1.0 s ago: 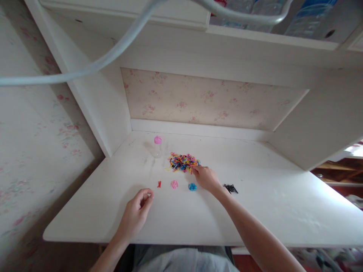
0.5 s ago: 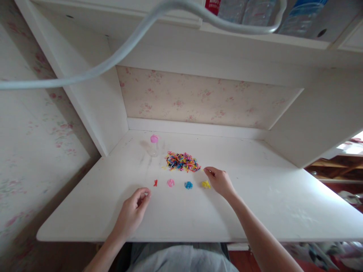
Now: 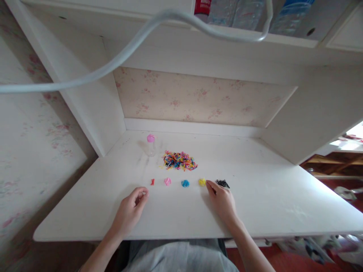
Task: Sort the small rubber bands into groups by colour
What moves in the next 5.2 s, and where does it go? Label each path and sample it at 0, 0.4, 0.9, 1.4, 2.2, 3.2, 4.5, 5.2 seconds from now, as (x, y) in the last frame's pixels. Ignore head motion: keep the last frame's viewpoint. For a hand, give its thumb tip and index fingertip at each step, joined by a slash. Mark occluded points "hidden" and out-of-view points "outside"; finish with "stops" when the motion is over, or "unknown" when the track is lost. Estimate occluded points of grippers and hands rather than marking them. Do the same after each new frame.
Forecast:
yellow rubber band: hidden (161, 166) (161, 166) (173, 166) (204, 178) hidden hidden hidden
red rubber band: hidden hidden hidden hidden hidden (191, 169) (155, 179) (152, 181)
left hand: (147, 194)/(148, 193) (149, 192)/(149, 192) (158, 168)/(160, 166) (172, 167)/(173, 169) (203, 177)/(202, 180) (137, 187)/(139, 185) stops
right hand: (208, 185)/(205, 183) (212, 187)/(209, 186) (213, 186)/(209, 186) (214, 185)/(210, 185) (215, 185)/(211, 186) (195, 172)/(193, 170) (160, 181)/(162, 187) (166, 191)/(167, 197)

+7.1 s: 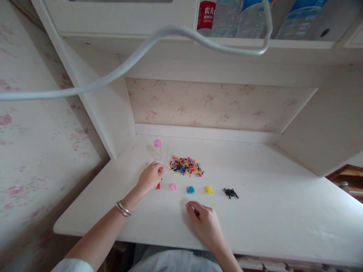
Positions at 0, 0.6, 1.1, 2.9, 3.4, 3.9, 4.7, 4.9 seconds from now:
red rubber band: (163, 168) (156, 187) (157, 185) hidden hidden hidden hidden hidden
black rubber band: hidden (159, 179) (158, 177) (226, 184) stops
left hand: (163, 168)/(163, 170) (154, 188)/(154, 191) stops
right hand: (190, 206)/(186, 210) (178, 193)/(177, 198) (164, 178)/(163, 177) unknown

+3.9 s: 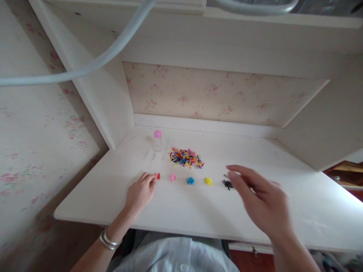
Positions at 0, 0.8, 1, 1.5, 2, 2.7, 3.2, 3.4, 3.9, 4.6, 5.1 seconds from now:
black rubber band: (226, 176) (226, 176) (226, 176) (226, 176) (226, 176) (226, 176) (227, 175) (234, 176) (236, 187) (236, 187) hidden
red rubber band: hidden (198, 166) (198, 166) (198, 166) (160, 175) (158, 176) hidden hidden hidden hidden hidden
yellow rubber band: hidden hidden hidden hidden hidden hidden hidden hidden (173, 165) (173, 162) (205, 177)
left hand: (155, 179)/(156, 179) (154, 180)/(155, 180) (155, 180)/(156, 179) (154, 178)/(156, 178) (152, 177)/(154, 178) (153, 178)/(154, 178) (154, 178)/(155, 177) (157, 177)/(158, 177) (171, 167)/(172, 169) (173, 165)/(174, 166) (200, 176)/(199, 180)

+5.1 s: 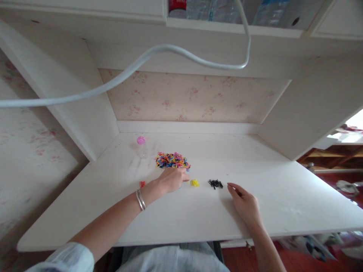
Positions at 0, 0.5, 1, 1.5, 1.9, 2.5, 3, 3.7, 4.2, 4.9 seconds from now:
blue rubber band: hidden hidden hidden hidden hidden (184, 171) (184, 171) (184, 170) (185, 171) (175, 182)
left hand: (185, 179)/(184, 183) (191, 180)/(189, 181) (161, 192)/(160, 197) (151, 198)/(143, 210) stops
right hand: (230, 186)/(228, 186) (230, 186)/(227, 186) (230, 186)/(228, 186) (208, 182)/(206, 181) (186, 169)/(185, 168) (188, 168)/(187, 168) (191, 166)/(190, 167) (188, 172)/(189, 174) (191, 169)/(190, 173) (181, 184)/(178, 188)

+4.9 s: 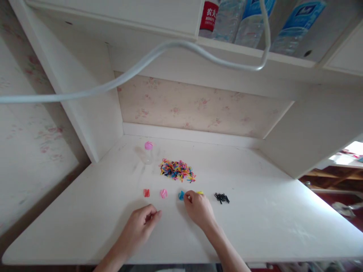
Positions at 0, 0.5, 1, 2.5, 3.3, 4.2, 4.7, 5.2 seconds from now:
blue rubber band: hidden hidden (188, 172) (179, 196) stops
yellow rubber band: hidden hidden hidden hidden hidden (191, 175) (192, 176) (204, 189)
left hand: (160, 213)/(152, 225) (178, 197)/(173, 205) (189, 179)/(190, 180) (180, 196)/(178, 199) (165, 211)/(159, 226) (163, 209)/(160, 226) (164, 209)/(162, 226) (166, 210)/(163, 227)
right hand: (188, 197)/(185, 200) (198, 215)/(195, 222) (199, 216)/(195, 223) (200, 218)/(195, 224) (195, 217)/(192, 224) (194, 177)/(192, 178) (195, 174)/(193, 176) (208, 189)/(205, 194)

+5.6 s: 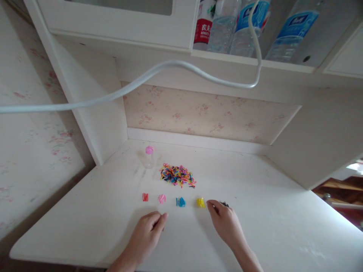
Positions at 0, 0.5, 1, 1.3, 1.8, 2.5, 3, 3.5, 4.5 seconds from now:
red rubber band: hidden hidden hidden hidden hidden (177, 178) (177, 179) (159, 192) (146, 196)
left hand: (166, 214)/(160, 232) (175, 188)/(174, 190) (175, 182)/(172, 185) (173, 180)/(172, 182) (172, 180)/(171, 184) (176, 183)/(176, 183) (177, 180)/(177, 183) (160, 191)/(158, 194) (149, 202)/(149, 209)
right hand: (210, 204)/(206, 208) (211, 219)/(206, 221) (210, 220)/(205, 222) (210, 220)/(204, 221) (210, 221)/(204, 222) (210, 221)/(204, 222) (210, 221)/(204, 222) (209, 222)/(203, 222) (204, 215)/(201, 217)

